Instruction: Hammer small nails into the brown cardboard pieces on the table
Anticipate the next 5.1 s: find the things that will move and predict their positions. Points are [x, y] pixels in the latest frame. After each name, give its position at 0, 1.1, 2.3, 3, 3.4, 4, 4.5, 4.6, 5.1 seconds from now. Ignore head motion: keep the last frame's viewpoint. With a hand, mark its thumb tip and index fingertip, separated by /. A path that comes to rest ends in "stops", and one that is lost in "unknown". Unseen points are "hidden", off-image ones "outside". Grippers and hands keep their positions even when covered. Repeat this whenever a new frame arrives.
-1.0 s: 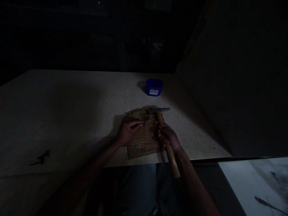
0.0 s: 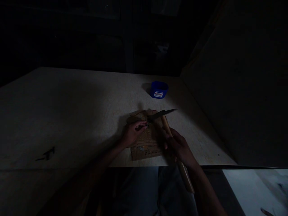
hammer with wooden handle: [174, 147] [175, 151] [166, 148] [174, 146] [178, 145] [176, 148] [174, 148] stops
small dark nail: [40, 159] [40, 159] [40, 159] [40, 159] [40, 159] [30, 167] [96, 130] [116, 126] [143, 122]
left hand: [146, 127]/[146, 123] [145, 128]/[146, 123] [145, 126]/[146, 123] [137, 121]/[136, 115] [84, 133]/[85, 128] [35, 163]/[39, 165] [96, 134]/[97, 133] [116, 129]/[115, 129] [143, 124]/[141, 123]
right hand: [166, 134]/[162, 130] [162, 140]/[156, 132] [159, 132]/[157, 132] [171, 131]/[168, 128] [175, 132]/[174, 127] [171, 136]/[169, 129] [170, 132]/[166, 128] [170, 132]/[166, 128] [167, 131]/[162, 128]

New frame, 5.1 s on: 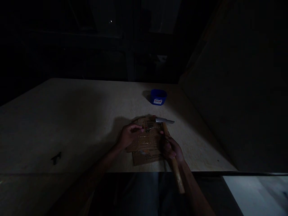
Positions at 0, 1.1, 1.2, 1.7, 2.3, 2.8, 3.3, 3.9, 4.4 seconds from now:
hammer with wooden handle: [171, 153] [170, 153] [170, 153] [175, 155] [169, 156] [168, 155] [168, 150] [173, 149] [179, 147]
left hand: [144, 130]/[142, 129] [145, 131]/[147, 130] [144, 131]/[147, 130] [144, 132]/[143, 129] [143, 133]/[142, 131] [143, 132]/[142, 129] [143, 132]/[143, 127] [140, 129]/[140, 122] [79, 142]/[80, 138]
right hand: [166, 137]/[162, 134] [165, 137]/[159, 132] [165, 138]/[159, 132] [165, 140]/[162, 135] [156, 146]/[150, 137] [155, 145]/[150, 136] [159, 138]/[156, 131] [169, 134]/[165, 129] [176, 136]/[174, 128]

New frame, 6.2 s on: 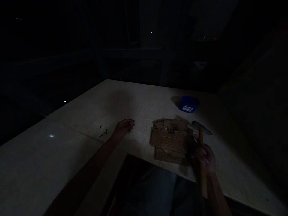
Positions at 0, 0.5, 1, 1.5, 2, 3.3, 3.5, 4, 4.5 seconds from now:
hammer with wooden handle: [202, 157] [199, 156] [193, 156] [193, 155] [193, 156] [189, 160] [192, 159] [193, 161] [190, 153]
small dark nail: [134, 123] [167, 127] [169, 130] stops
left hand: [134, 123]/[134, 122] [167, 128]/[166, 128] [168, 131]/[169, 130] [168, 131]/[169, 131] [168, 131]/[169, 131] [166, 134]/[167, 129] stops
right hand: [201, 145]/[199, 136] [198, 142]/[195, 136] [190, 141]/[189, 137] [189, 141]/[189, 136] [189, 141]/[188, 137] [177, 145]/[173, 138] [179, 144]/[175, 136] [178, 146]/[173, 139] [183, 139]/[180, 135]

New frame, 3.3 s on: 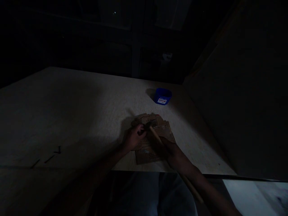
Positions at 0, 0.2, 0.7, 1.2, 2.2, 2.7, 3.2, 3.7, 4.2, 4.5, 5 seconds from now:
hammer with wooden handle: [171, 159] [174, 156] [174, 158] [170, 149] [182, 152] stops
small dark nail: [36, 163] [36, 163] [36, 163] [36, 163] [36, 163] [25, 175] [38, 160] [126, 130] [148, 126] stops
right hand: [159, 146]/[153, 137] [161, 144]/[154, 135] [159, 145]/[154, 138] [163, 137]/[159, 131] [179, 138]/[176, 133] [179, 140]/[178, 131] [178, 139]/[179, 136] [176, 136]/[176, 133] [177, 136]/[177, 133] [176, 136]/[176, 132] [176, 136]/[175, 131]

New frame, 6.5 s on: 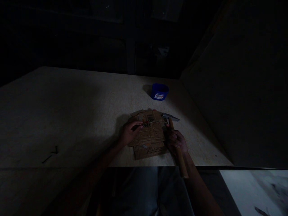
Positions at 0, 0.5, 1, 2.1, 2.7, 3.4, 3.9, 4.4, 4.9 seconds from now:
hammer with wooden handle: [176, 144] [178, 147] [168, 150] [166, 148] [169, 141] [172, 141] stops
small dark nail: [47, 159] [47, 159] [47, 159] [47, 159] [47, 159] [47, 159] [47, 161] [55, 150] [126, 124]
left hand: [142, 126]/[143, 124] [142, 126]/[143, 124] [141, 127]/[141, 122] [141, 127]/[142, 123] [142, 127]/[142, 123] [121, 133]/[123, 128] [40, 167]/[46, 162] [53, 155]/[56, 154] [127, 126]/[126, 126]
right hand: [172, 131]/[170, 126] [172, 130]/[167, 126] [154, 136]/[150, 130] [155, 137]/[152, 131] [167, 126]/[165, 123] [171, 127]/[170, 123] [170, 130]/[169, 125] stops

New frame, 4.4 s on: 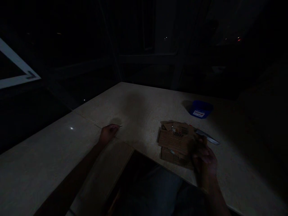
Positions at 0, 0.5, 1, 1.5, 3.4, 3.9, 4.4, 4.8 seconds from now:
hammer with wooden handle: [205, 161] [204, 160] [203, 161] [204, 161] hidden [191, 158] [194, 160] [196, 161]
small dark nail: [120, 126] [161, 125] [175, 129] [175, 130] [171, 132] [172, 133] [172, 132] [174, 132]
left hand: [119, 128]/[119, 129] [162, 126]/[160, 127] [171, 130]/[174, 131] [171, 132]/[175, 132] [171, 135]/[173, 132] [171, 135]/[172, 130] [171, 134]/[172, 131] [173, 135]/[174, 131]

